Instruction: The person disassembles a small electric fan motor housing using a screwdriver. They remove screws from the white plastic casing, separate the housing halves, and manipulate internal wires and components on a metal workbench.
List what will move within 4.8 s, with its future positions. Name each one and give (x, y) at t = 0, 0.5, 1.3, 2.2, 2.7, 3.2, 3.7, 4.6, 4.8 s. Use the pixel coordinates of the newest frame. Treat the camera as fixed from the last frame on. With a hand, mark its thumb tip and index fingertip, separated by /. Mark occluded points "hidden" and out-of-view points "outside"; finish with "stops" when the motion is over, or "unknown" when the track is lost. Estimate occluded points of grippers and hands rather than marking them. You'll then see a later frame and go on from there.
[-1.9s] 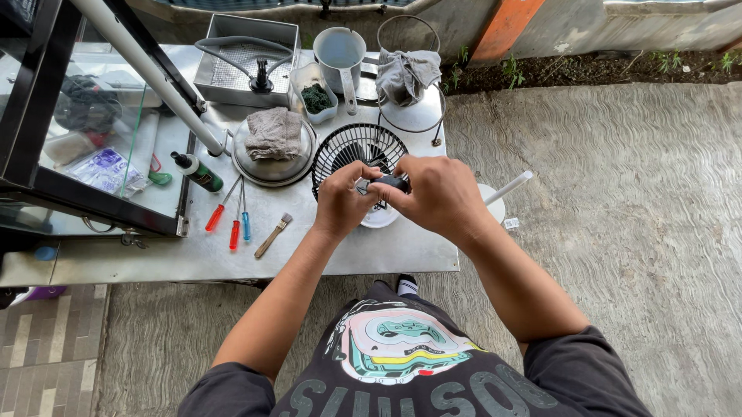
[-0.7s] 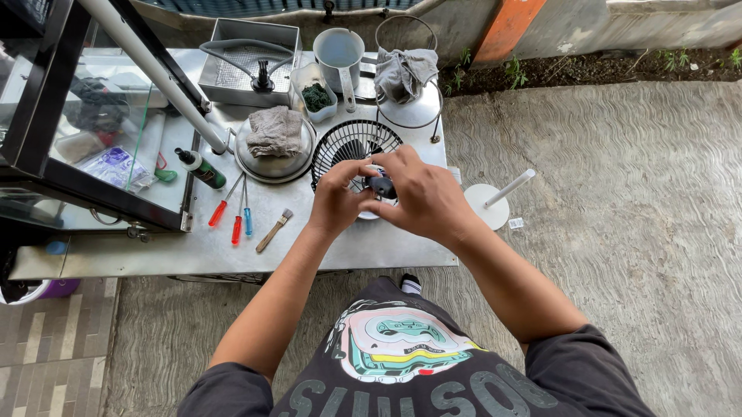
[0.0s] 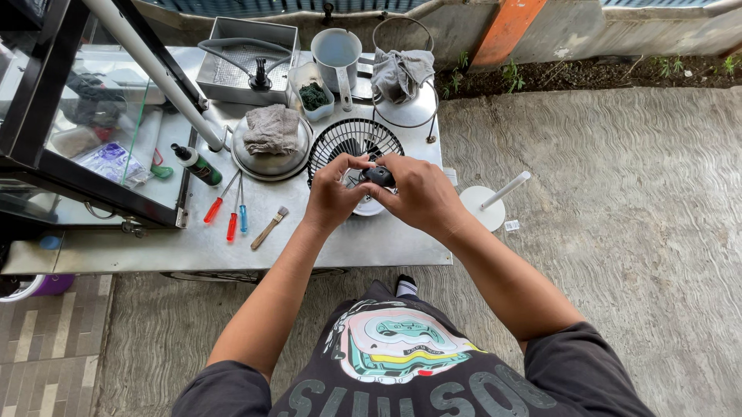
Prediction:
dark blue-handled screwdriver: (378, 176) (388, 180) (377, 182) (375, 182) (387, 182) (385, 181) (385, 182) stops
left hand: (375, 184)/(365, 166) (367, 188)/(359, 157) (364, 185)/(368, 165) (363, 178)/(360, 171) (364, 182)/(360, 168) (343, 179)/(343, 164) stops
right hand: (368, 192)/(378, 169) (388, 191)/(387, 172) (381, 195)/(377, 176) (369, 190)/(365, 170) (383, 190)/(384, 177) (377, 188)/(379, 175) (379, 188)/(379, 176) (381, 191)/(380, 178) (387, 190)/(387, 178)

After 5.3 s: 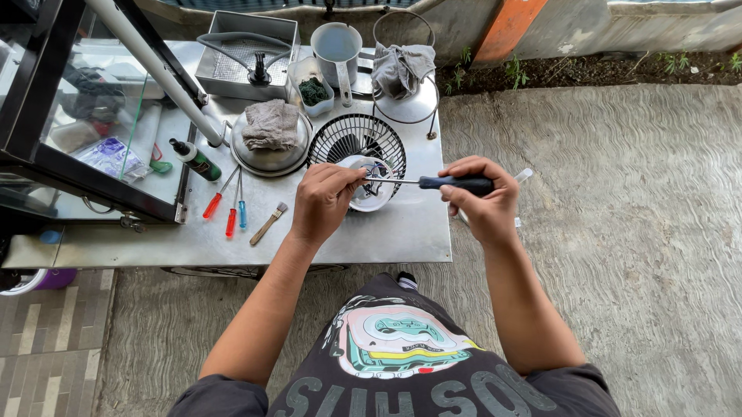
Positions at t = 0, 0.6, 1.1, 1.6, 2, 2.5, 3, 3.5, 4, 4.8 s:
dark blue-handled screwdriver: (434, 182) (439, 155) (417, 150) stops
white plastic motor housing: (370, 185) (369, 153) stops
small metal screw: (366, 178) (365, 152) (355, 165) (339, 194) (275, 257) (184, 271) (121, 107) (69, 53) hidden hidden
left hand: (362, 180)/(363, 172) (366, 161)/(365, 147) (352, 170)/(348, 162) (339, 201)/(331, 193) (273, 261)/(261, 260) (159, 302)/(159, 289) (57, 187)/(57, 181) (52, 136)/(54, 130) (112, 160)/(123, 155) (283, 169)/(282, 150)
right hand: (446, 188)/(454, 175) (441, 163)/(442, 151) (414, 164)/(416, 148) (389, 158)/(388, 149) (288, 258)/(274, 254) (192, 272)/(184, 266) (126, 110)/(124, 104) (75, 58)/(72, 47) (183, 151)/(186, 144) (335, 179)/(378, 140)

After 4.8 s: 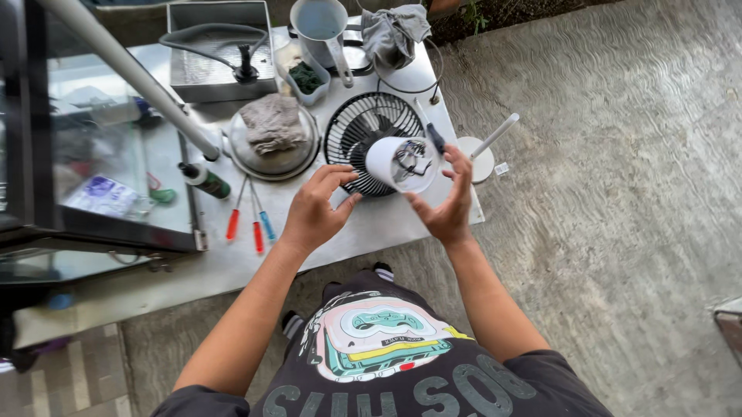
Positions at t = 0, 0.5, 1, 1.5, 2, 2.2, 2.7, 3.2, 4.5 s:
white plastic motor housing: (402, 163) (410, 167) (409, 164) (418, 154) (425, 161) (427, 162) (436, 161) (436, 163) (444, 163)
black fan grille with blades: (373, 141) (383, 140) (383, 139) (383, 142) (394, 131) stops
left hand: (357, 198)/(354, 178) (392, 187)/(379, 144) (392, 187)/(375, 145) (398, 191)/(364, 141) (422, 181)/(406, 130) (421, 184)/(417, 131) (419, 182)/(433, 133) (423, 186)/(430, 134) (433, 182)/(440, 127)
right hand: (408, 195)/(452, 149) (398, 188)/(432, 137) (399, 189)/(431, 137) (407, 186)/(444, 127) (429, 200)/(445, 136) (455, 167)/(445, 131) (435, 169)/(473, 118) (432, 164)/(464, 111) (447, 154)/(442, 136)

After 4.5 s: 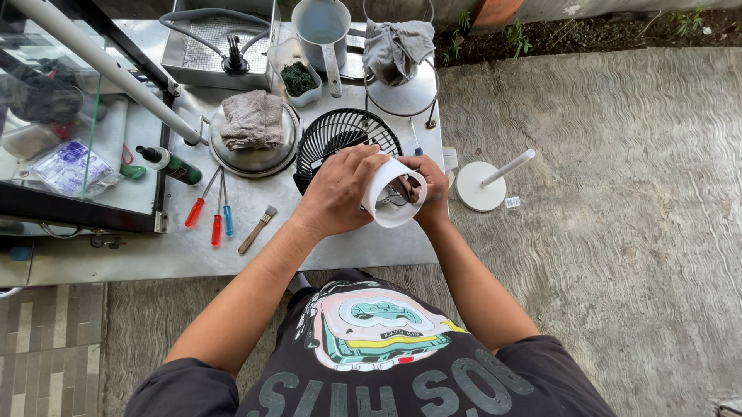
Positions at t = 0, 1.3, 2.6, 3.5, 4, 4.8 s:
white plastic motor housing: (392, 192) (382, 185) (414, 204) (415, 210) (409, 205) (411, 204)
small round silver motor: (394, 198) (377, 182) hidden hidden hidden hidden
left hand: (376, 211)/(385, 155) (377, 205)/(372, 146) (368, 197)/(374, 173) (350, 191)/(346, 159) (340, 191)/(334, 153) (333, 189)/(326, 151)
right hand: (398, 183)/(404, 161) (399, 185)/(399, 162) (439, 195)/(439, 178) (439, 198)/(459, 180) (400, 226)/(419, 181) (398, 225)/(426, 182)

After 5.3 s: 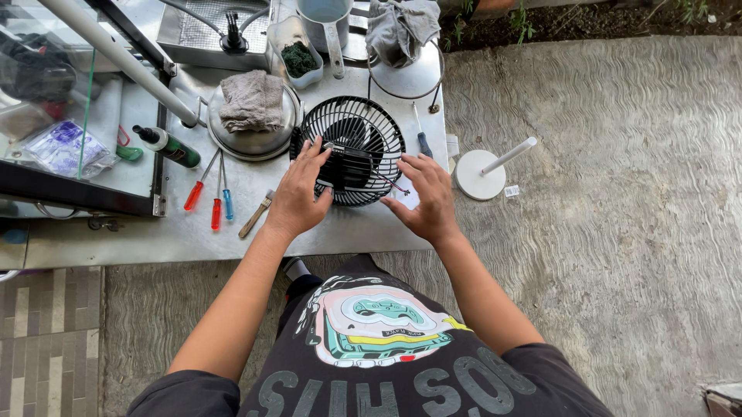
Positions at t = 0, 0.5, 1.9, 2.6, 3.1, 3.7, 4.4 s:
dark blue-handled screwdriver: (421, 136) (421, 136) (421, 136) (421, 136) (421, 136) (421, 134) (432, 116)
white plastic motor housing: (405, 195) (327, 209) stops
black fan grille with blades: (350, 152) (349, 154) (326, 143) (327, 139) (320, 135) (344, 135) (343, 137)
left hand: (330, 189)/(328, 148) (337, 190)/(329, 156) (284, 171)/(280, 151) (281, 152)/(284, 141) (300, 124)/(287, 92) (355, 125)/(354, 97) (350, 123)/(352, 101)
right hand: (383, 200)/(400, 161) (389, 136)/(410, 117) (352, 179)/(356, 166) (351, 171)/(344, 153) (336, 189)/(332, 158) (416, 143)/(430, 140) (444, 112)/(445, 106)

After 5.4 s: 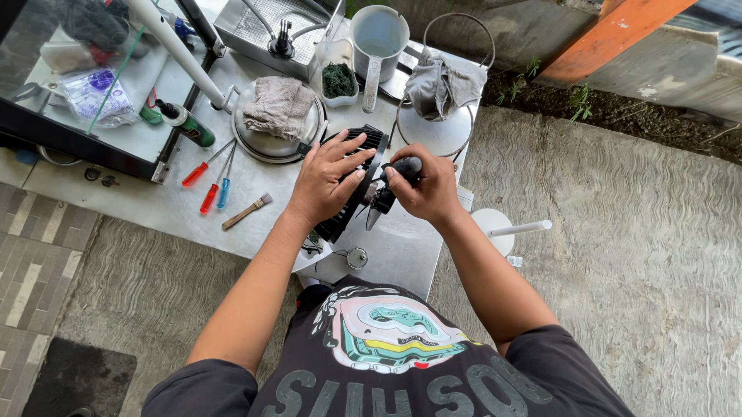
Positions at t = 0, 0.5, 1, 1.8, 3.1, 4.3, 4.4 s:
dark blue-handled screwdriver: (401, 169) (398, 171) (388, 170) (378, 178) hidden hidden (377, 168)
right hand: (388, 171)/(396, 163) (383, 174)/(392, 165) (367, 176)/(387, 169) (394, 191)/(383, 183) (384, 188)/(372, 184) (372, 195)/(364, 167) (365, 177)/(386, 160)

